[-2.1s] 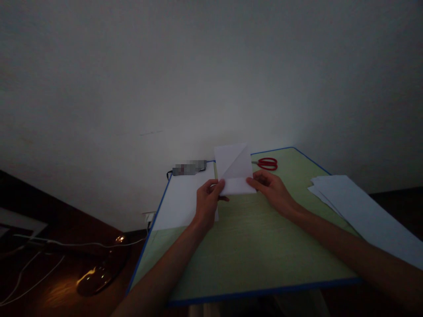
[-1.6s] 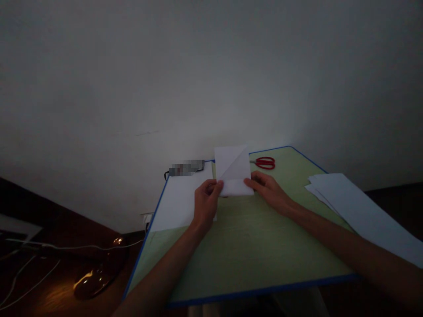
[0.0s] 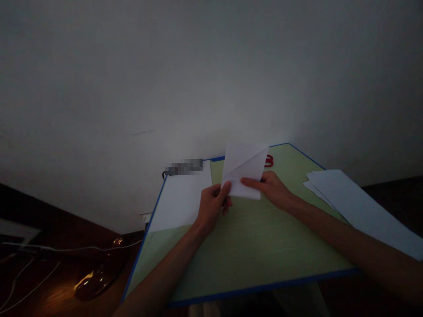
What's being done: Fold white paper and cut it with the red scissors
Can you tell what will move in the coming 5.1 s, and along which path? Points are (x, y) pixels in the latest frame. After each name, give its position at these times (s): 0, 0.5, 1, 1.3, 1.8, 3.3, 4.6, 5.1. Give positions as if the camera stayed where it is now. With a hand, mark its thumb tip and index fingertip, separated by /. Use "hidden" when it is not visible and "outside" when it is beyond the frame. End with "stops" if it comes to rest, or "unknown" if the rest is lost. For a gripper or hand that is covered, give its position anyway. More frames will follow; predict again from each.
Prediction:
folded white paper: (245, 170) (245, 170) (244, 173) (243, 173) (250, 165) (228, 167) (239, 208) (241, 206)
left hand: (231, 182)/(229, 199) (231, 181)/(228, 200) (228, 181)/(227, 192) (227, 180)/(225, 191) (234, 185)/(228, 195) (240, 185)/(238, 192) (235, 188)/(233, 191) (233, 186)/(232, 189)
right hand: (241, 181)/(240, 182) (241, 181)/(241, 183) (241, 185)/(240, 184) (241, 185)/(240, 184) (245, 177)/(245, 177) (242, 178)/(243, 181) (244, 190)/(238, 175) (245, 188)/(238, 172)

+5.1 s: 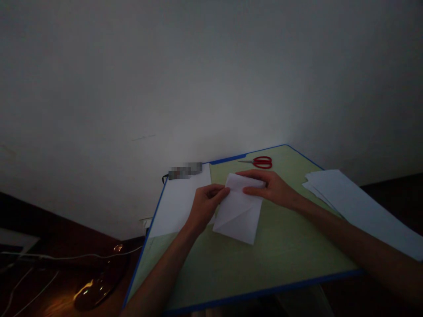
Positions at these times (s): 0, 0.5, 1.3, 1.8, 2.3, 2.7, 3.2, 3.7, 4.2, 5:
folded white paper: (240, 210) (243, 217) (253, 232) (251, 226) (250, 237) (243, 223) (246, 221) (243, 211) (258, 218) (259, 234)
left hand: (231, 189)/(230, 192) (237, 194)/(235, 199) (248, 203)/(241, 209) (244, 198)/(238, 205) (239, 191)/(235, 198) (230, 187)/(226, 194) (230, 188)/(226, 194) (225, 183)/(223, 190) (234, 190)/(232, 193) (241, 194)/(238, 199)
right hand: (243, 190)/(236, 175) (242, 186)/(236, 182) (243, 187)/(247, 193) (244, 186)/(253, 193) (242, 194)/(247, 202) (253, 187)/(260, 194) (253, 184)/(261, 191) (253, 182)/(247, 182) (248, 181)/(245, 183) (241, 194)/(243, 195)

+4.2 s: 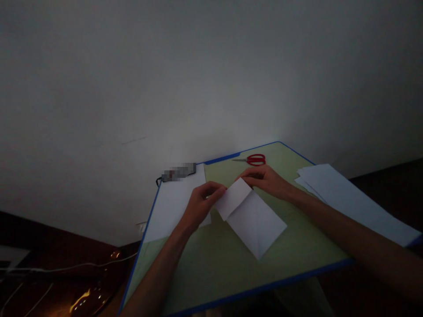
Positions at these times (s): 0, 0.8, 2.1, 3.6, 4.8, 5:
folded white paper: (251, 217) (252, 233) (246, 228) (242, 223) (225, 217) (234, 226)
left hand: (226, 191)/(225, 193) (233, 195)/(231, 199) (228, 191)/(225, 194) (231, 193)/(225, 198) (213, 185)/(210, 187) (224, 191)/(221, 193)
right hand: (240, 181)/(237, 183) (234, 194)/(236, 195) (231, 196)/(229, 196) (233, 189)/(234, 187) (243, 178)/(240, 177) (232, 190)/(231, 190)

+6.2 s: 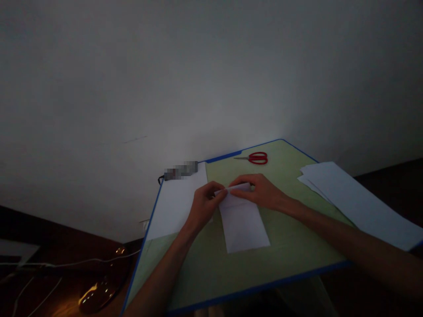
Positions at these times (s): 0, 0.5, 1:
left hand: (228, 192)/(225, 194) (227, 196)/(229, 199) (214, 196)/(215, 198)
right hand: (233, 190)/(232, 190) (230, 195)/(230, 197) (239, 181)/(241, 183)

